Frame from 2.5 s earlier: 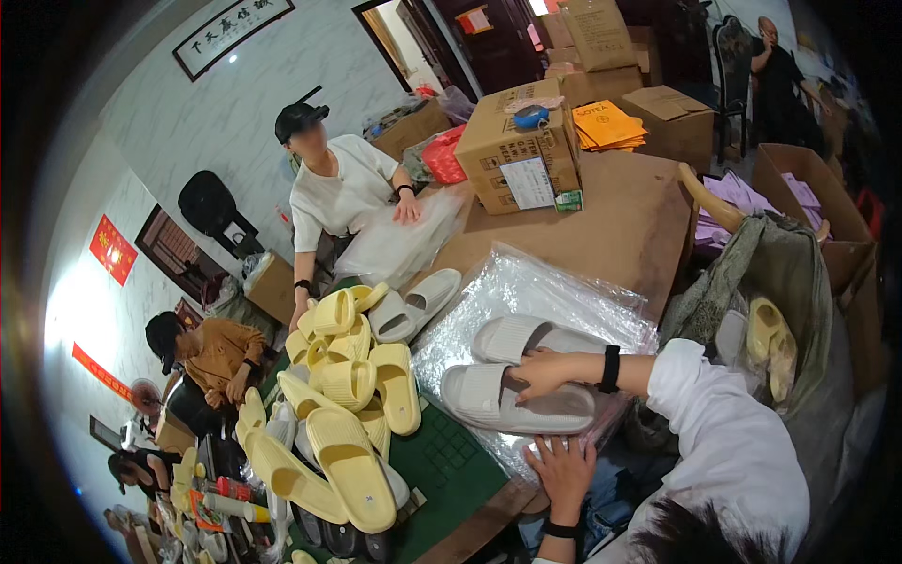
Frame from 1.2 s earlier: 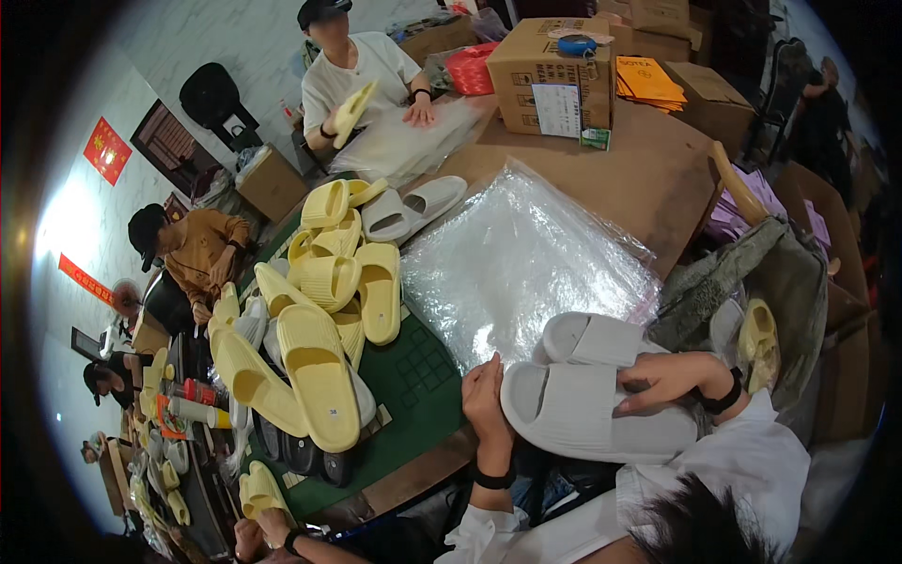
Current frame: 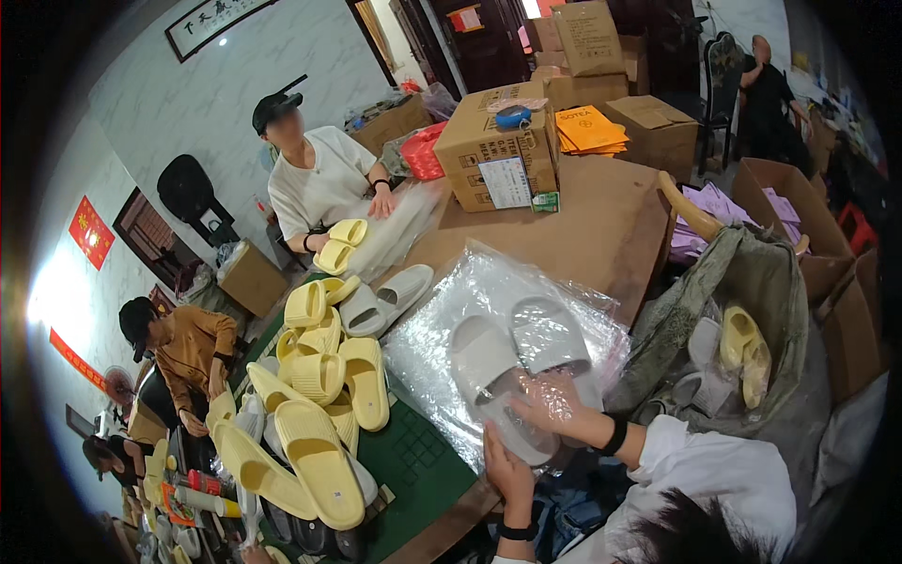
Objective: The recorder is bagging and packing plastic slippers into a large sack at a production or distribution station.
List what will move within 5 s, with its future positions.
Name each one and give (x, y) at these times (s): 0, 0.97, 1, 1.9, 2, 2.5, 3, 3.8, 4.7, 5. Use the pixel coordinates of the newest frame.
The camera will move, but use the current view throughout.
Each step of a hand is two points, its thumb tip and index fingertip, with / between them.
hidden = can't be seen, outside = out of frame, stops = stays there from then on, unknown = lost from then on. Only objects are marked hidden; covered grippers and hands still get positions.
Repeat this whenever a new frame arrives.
pair of grey slippers: (521, 369) (519, 368) (518, 368) (498, 358) (496, 349) (496, 347) (496, 347) (496, 347) (504, 350) (506, 353)
left hand: (501, 446)/(486, 425) (519, 443)/(490, 425) (526, 441)/(494, 424) (517, 448)/(502, 424) (521, 448)/(506, 422) (519, 449)/(512, 422) (519, 446)/(510, 421) (518, 447)/(509, 421) (522, 453)/(522, 445) (527, 458)/(526, 453)
right hand: (511, 402)/(520, 371) (551, 409)/(547, 368) (549, 411)/(545, 368) (567, 410)/(556, 371) (567, 386)/(567, 354) (530, 440)/(527, 428) (530, 446)/(516, 429) (529, 446)/(518, 429) (530, 463)/(533, 490) (531, 442)/(528, 462)

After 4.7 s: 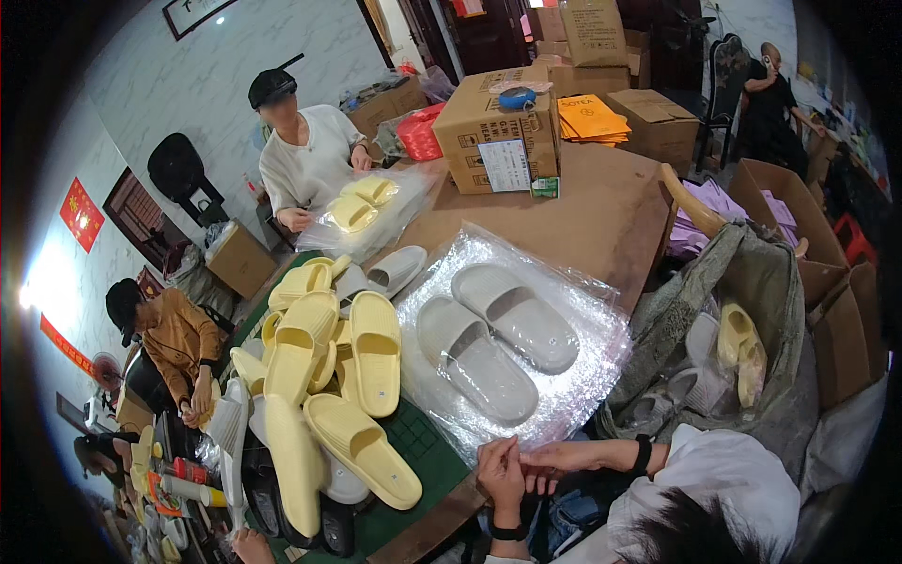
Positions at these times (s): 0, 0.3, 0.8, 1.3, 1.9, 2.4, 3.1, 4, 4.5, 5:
pair of grey slippers: (498, 340) (500, 343) (499, 344) (607, 325) (834, 313) (767, 321) (704, 343) (711, 365) (698, 360) (698, 360)
clear plastic bag: (507, 345) (508, 345) (507, 347) (609, 330) (834, 311) (769, 323) (709, 348) (712, 365) (700, 356) (700, 356)
large green woven sack: (722, 341) (722, 341) (722, 341) (722, 341) (722, 341) (711, 350) (743, 353) (741, 359) (715, 350) (709, 343)
left hand: (514, 446)/(514, 439) (519, 452)/(519, 447) (500, 449)/(477, 432) (537, 435)/(529, 425) (621, 438)/(612, 409) (622, 454)/(619, 432) (652, 453)/(659, 445) (656, 459)/(670, 449) (643, 457)/(650, 449) (633, 457)/(638, 448)
right hand: (523, 457)/(525, 485) (524, 436)/(520, 456) (527, 424)/(524, 442) (703, 312)/(685, 324) (814, 293)/(794, 295) (743, 313)/(734, 320) (703, 429)/(704, 429) (746, 398)/(749, 394) (691, 307)/(706, 311) (665, 231)/(663, 232)

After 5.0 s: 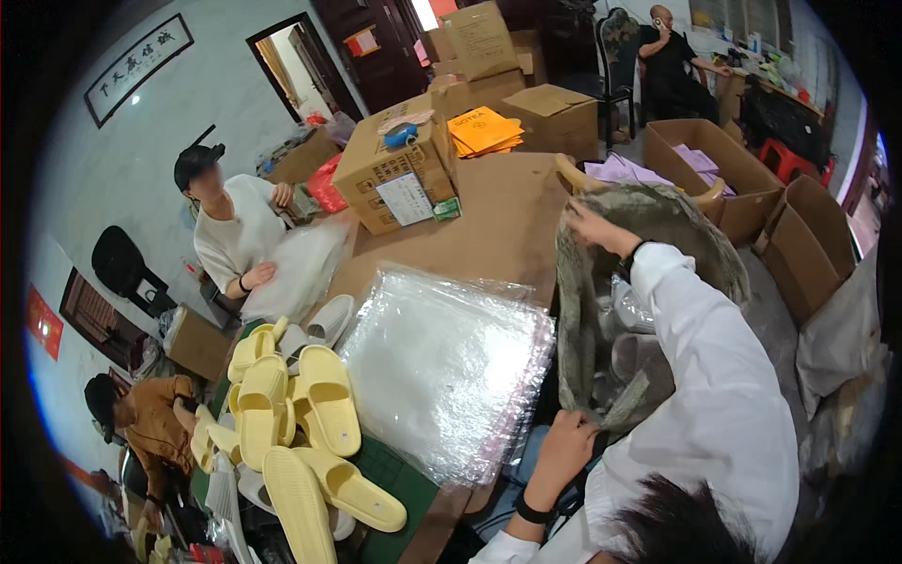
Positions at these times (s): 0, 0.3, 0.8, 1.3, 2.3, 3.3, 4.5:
pair of yellow slippers: (330, 501) (330, 501) (330, 501) (330, 501) (330, 501) hidden (448, 381)
left hand: (595, 434)/(597, 425) (601, 434)/(603, 426) (602, 431)/(604, 422) (608, 431)/(607, 425) (562, 449)/(551, 427) (506, 348)/(491, 307) (471, 429)/(435, 423)
right hand: (571, 217)/(571, 218) (642, 320)/(646, 305) (635, 338)/(633, 333) (650, 353)/(649, 350) (586, 359)/(571, 342) (496, 420)/(469, 381) (475, 341)/(464, 322)

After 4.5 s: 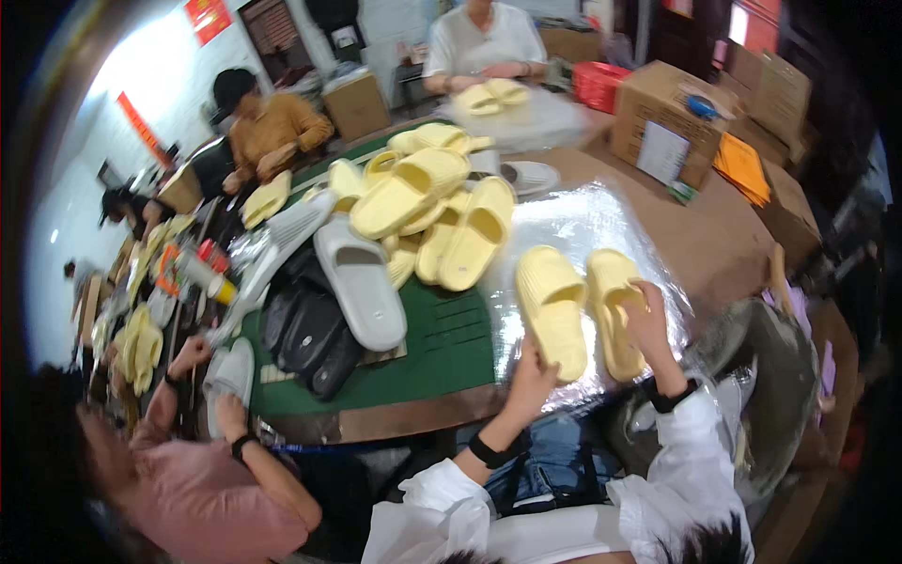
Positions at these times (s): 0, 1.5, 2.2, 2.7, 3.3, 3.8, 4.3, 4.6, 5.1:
pair of black slippers: (293, 317) (287, 329) (239, 246) (378, 58) (435, 98) (417, 106) (500, 85) stops
pair of grey slippers: (338, 265) (338, 265) (338, 265) (338, 265) (338, 265) (338, 265) (338, 265) (338, 265) (286, 219)
left hand: (555, 364)/(532, 331) (300, 345)/(297, 336) (252, 290)/(253, 287) (330, 80)/(313, 72) (431, 117)/(417, 111) (371, 151)/(370, 143) (362, 161)/(340, 150) (294, 214)/(254, 203) (258, 233)/(255, 237)
right hand: (624, 304)/(631, 283) (567, 357)/(572, 326) (561, 359)/(567, 329) (562, 359)/(568, 329) stops

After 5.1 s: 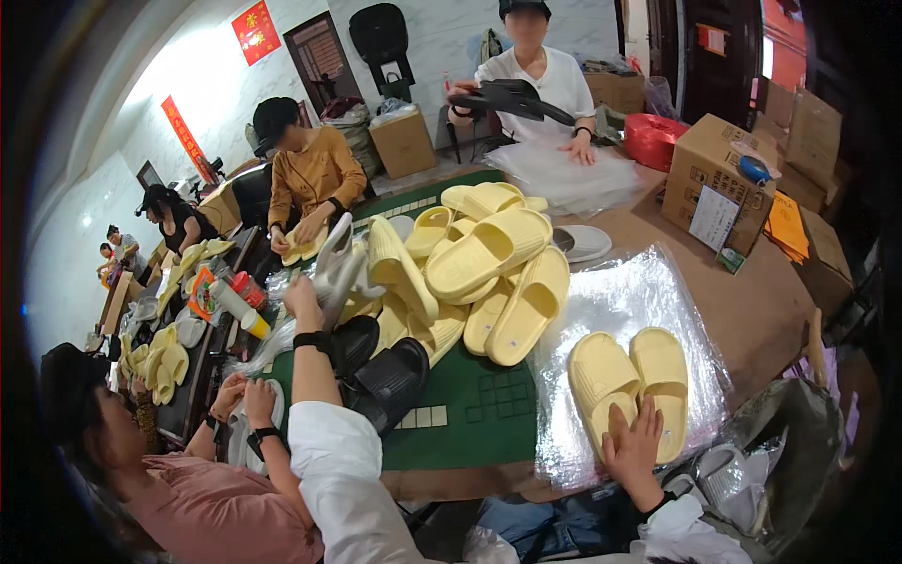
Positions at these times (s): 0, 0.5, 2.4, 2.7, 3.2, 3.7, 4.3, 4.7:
pair of grey slippers: (338, 265) (437, 140) (471, 192) stops
pair of yellow slippers: (399, 268) (399, 268) (477, 153) (476, 169) (426, 197) stops
pair of black slippers: (375, 372) (375, 372) (375, 372) (375, 372) (397, 378) (388, 379) (406, 358) (468, 170)
left hand: (308, 274)/(304, 277) (413, 144)/(409, 129) (465, 146)/(453, 124) (466, 153)/(446, 126) (375, 331)/(363, 310) (395, 352)/(347, 326) (382, 334)/(345, 317) (426, 146)/(387, 130)

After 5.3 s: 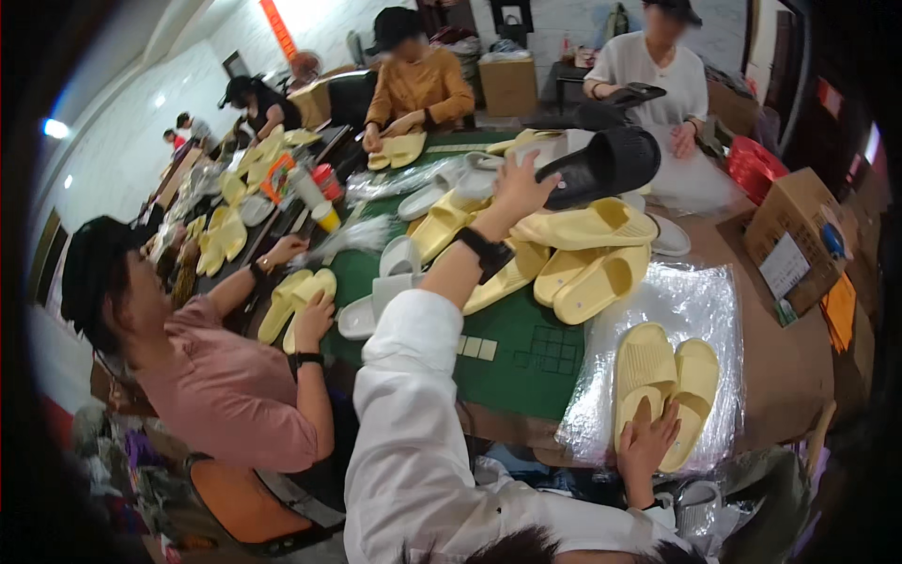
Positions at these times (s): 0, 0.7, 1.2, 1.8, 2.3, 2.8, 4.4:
pair of grey slippers: (383, 289) (420, 299) (456, 290) (518, 177) (526, 201) stops
left hand: (555, 180)/(530, 149) (410, 280)/(392, 271) (442, 286)/(438, 280) (477, 173)/(486, 165) (468, 141)/(465, 127) outside (598, 375)/(602, 359)
right hand: (632, 427)/(649, 402) (632, 428)/(650, 403) (626, 425)/(645, 400) (628, 425)/(646, 401) (621, 420)/(639, 396) (622, 422)/(641, 398) (569, 439)/(578, 409)

